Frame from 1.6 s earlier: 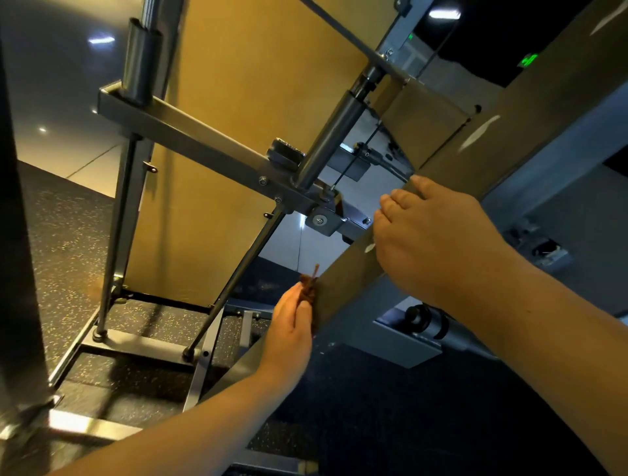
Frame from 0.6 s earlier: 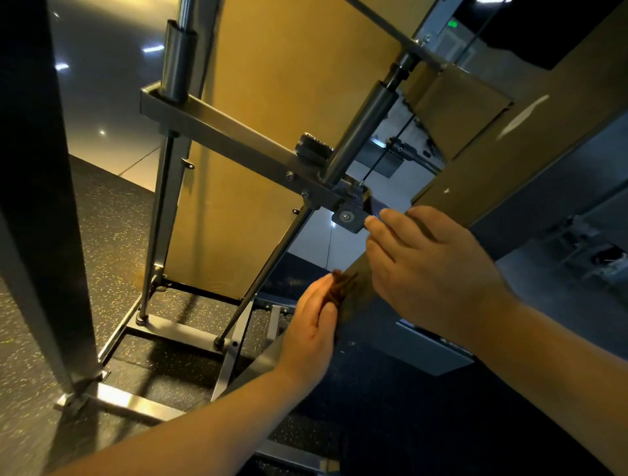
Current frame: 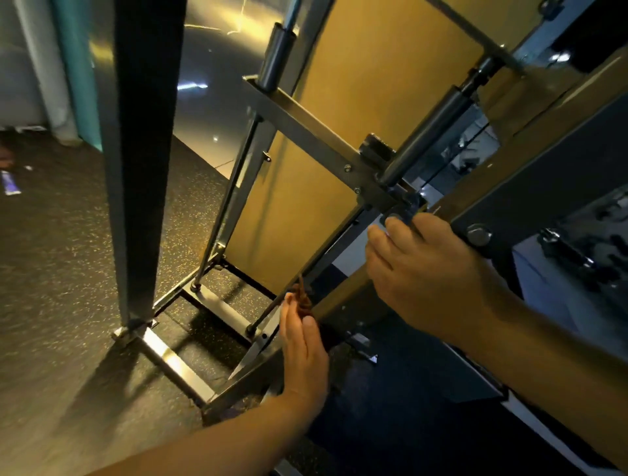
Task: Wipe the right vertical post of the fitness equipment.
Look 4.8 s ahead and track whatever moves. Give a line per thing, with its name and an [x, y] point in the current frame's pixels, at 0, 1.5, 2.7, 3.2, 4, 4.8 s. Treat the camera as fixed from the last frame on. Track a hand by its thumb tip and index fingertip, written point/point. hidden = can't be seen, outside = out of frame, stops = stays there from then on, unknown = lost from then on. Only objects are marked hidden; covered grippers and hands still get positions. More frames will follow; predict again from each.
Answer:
dark red-brown cloth: [302, 298] [318, 322] [340, 309] [320, 306] [342, 316] [326, 298]
left hand: [306, 314]/[293, 290] [333, 333]/[302, 317] [362, 328]/[330, 301] [327, 319]/[305, 295] [357, 325]/[325, 305] [346, 309]/[317, 289]
right hand: [375, 270]/[381, 255] [368, 286]/[381, 263] [375, 290]/[370, 239] [372, 292]/[369, 245] [368, 288]/[371, 249] [393, 299]/[365, 243]

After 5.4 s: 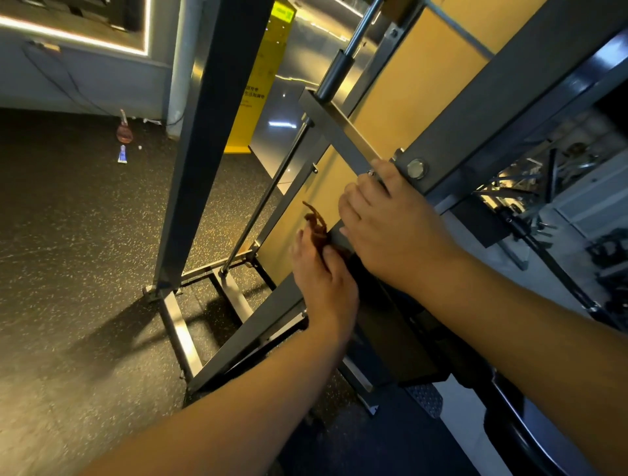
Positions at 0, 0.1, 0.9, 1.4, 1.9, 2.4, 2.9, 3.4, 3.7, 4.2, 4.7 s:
dark red-brown cloth: [318, 233] [309, 244] [345, 209] [408, 148] [562, 5] outside outside outside outside outside outside
left hand: [324, 245]/[323, 223] [314, 257]/[312, 235] [361, 219]/[335, 201] [419, 163]/[395, 131] [545, 54]/outside outside outside outside [624, 22]/outside outside outside
right hand: [341, 223]/[352, 185] [340, 228]/[344, 185] [411, 161]/[411, 100] [474, 86]/[483, 15] outside outside outside outside outside outside outside

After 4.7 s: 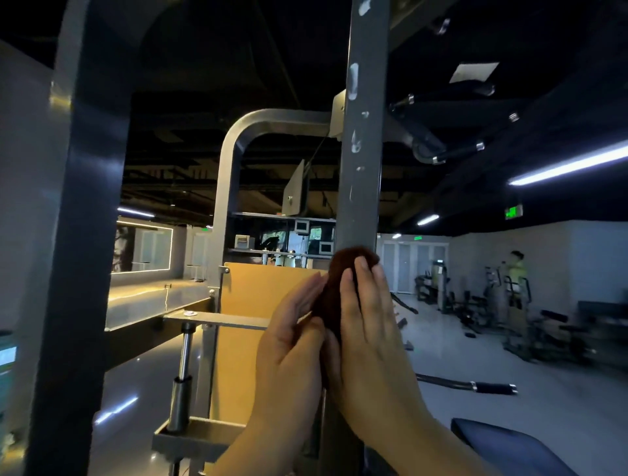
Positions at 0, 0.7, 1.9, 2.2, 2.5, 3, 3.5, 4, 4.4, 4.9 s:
dark red-brown cloth: [343, 285] [341, 284] [346, 315] [349, 270] [352, 251] [350, 248] [363, 237] [355, 256] [353, 226] [347, 196]
left hand: [316, 319]/[328, 274] [323, 296]/[329, 267] [326, 297]/[334, 268] [322, 266]/[328, 235] [327, 251]/[332, 221] [332, 266]/[337, 236] [332, 225]/[333, 192] [334, 238]/[335, 208] [333, 236]/[337, 205] [330, 221]/[334, 190]
right hand: [326, 325]/[352, 269] [327, 318]/[340, 269] [348, 339]/[356, 293] [348, 297]/[356, 256] [354, 276]/[360, 235] [355, 273]/[357, 234] [363, 256]/[368, 214] [356, 280]/[365, 239] [354, 248]/[362, 207] [348, 216]/[351, 180]

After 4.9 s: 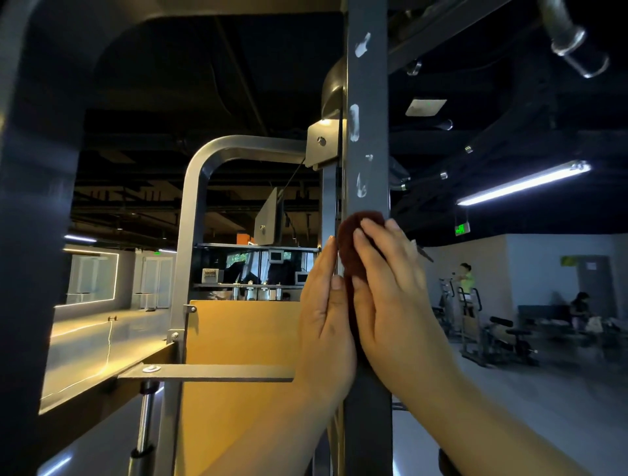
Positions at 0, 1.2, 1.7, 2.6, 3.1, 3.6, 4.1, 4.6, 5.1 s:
dark red-brown cloth: [355, 248] [359, 219] [367, 287] [366, 459] [363, 322] [363, 248] [361, 223] [364, 203] [352, 207]
left hand: [337, 276]/[337, 240] [346, 225]/[349, 189] [345, 304]/[343, 263] [336, 420]/[328, 369] [344, 321]/[335, 277] [344, 281]/[343, 246] [343, 233]/[342, 201] [343, 199]/[344, 163] [341, 182]/[344, 150]
right hand: [360, 272]/[358, 229] [366, 224]/[359, 187] [376, 294]/[368, 251] outside/[369, 417] [370, 345]/[369, 291] [366, 251]/[367, 206] [364, 221]/[371, 180] [362, 201]/[375, 160] [352, 216]/[352, 169]

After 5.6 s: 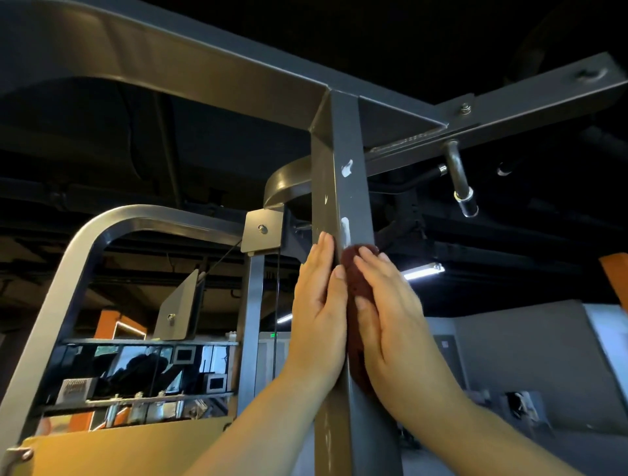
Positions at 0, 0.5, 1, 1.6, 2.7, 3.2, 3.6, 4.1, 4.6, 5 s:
dark red-brown cloth: [357, 294] [350, 277] [352, 247] [351, 245] [354, 267] [348, 218] [344, 208] [347, 193] [343, 167] [345, 183]
left hand: [342, 270]/[334, 233] [337, 249]/[333, 219] [339, 231]/[339, 211] [334, 226]/[328, 204] [328, 235]/[329, 210] [327, 193]/[325, 176] [329, 189]/[336, 177] [327, 180]/[328, 162] [326, 182]/[330, 162] [326, 187]/[333, 166]
right hand: [357, 292]/[354, 251] [353, 265]/[346, 226] [356, 235]/[350, 197] [354, 241]/[348, 203] [358, 257]/[346, 220] [351, 217]/[348, 180] [349, 199]/[342, 174] [354, 175]/[343, 156] [347, 156]/[340, 130] [348, 177]/[339, 142]

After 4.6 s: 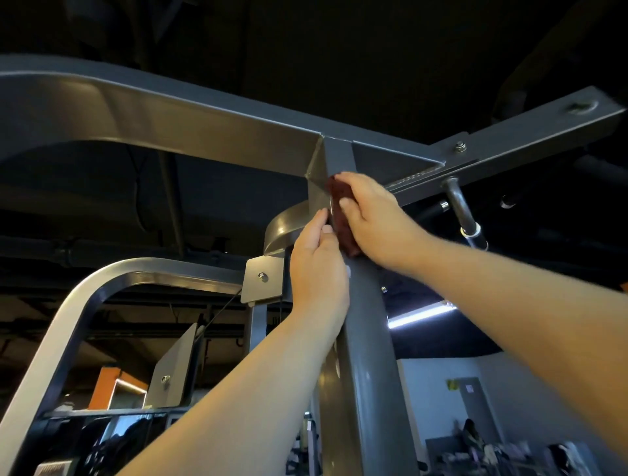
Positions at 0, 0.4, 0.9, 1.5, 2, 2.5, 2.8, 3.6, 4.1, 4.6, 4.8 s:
dark red-brown cloth: [341, 212] [344, 228] [339, 205] [351, 248] [354, 259] [352, 290] [349, 265] [351, 289] [347, 281] stops
left hand: [325, 228]/[328, 208] [325, 233]/[330, 211] [336, 228]/[343, 211] [324, 228]/[324, 201] [324, 239]/[327, 208] [331, 291]/[336, 253] [332, 293]/[331, 258] [335, 312]/[340, 270] [338, 312]/[334, 269] [338, 312]/[336, 272] [331, 300]/[339, 271]
right hand: [345, 200]/[336, 175] [347, 222]/[335, 187] [340, 215]/[334, 181] [358, 249]/[346, 216] [358, 259]/[340, 227] [358, 304]/[342, 261] [352, 269]/[344, 232] [357, 286]/[342, 253] [353, 273]/[340, 242] [350, 266]/[344, 231] [353, 266]/[342, 234]

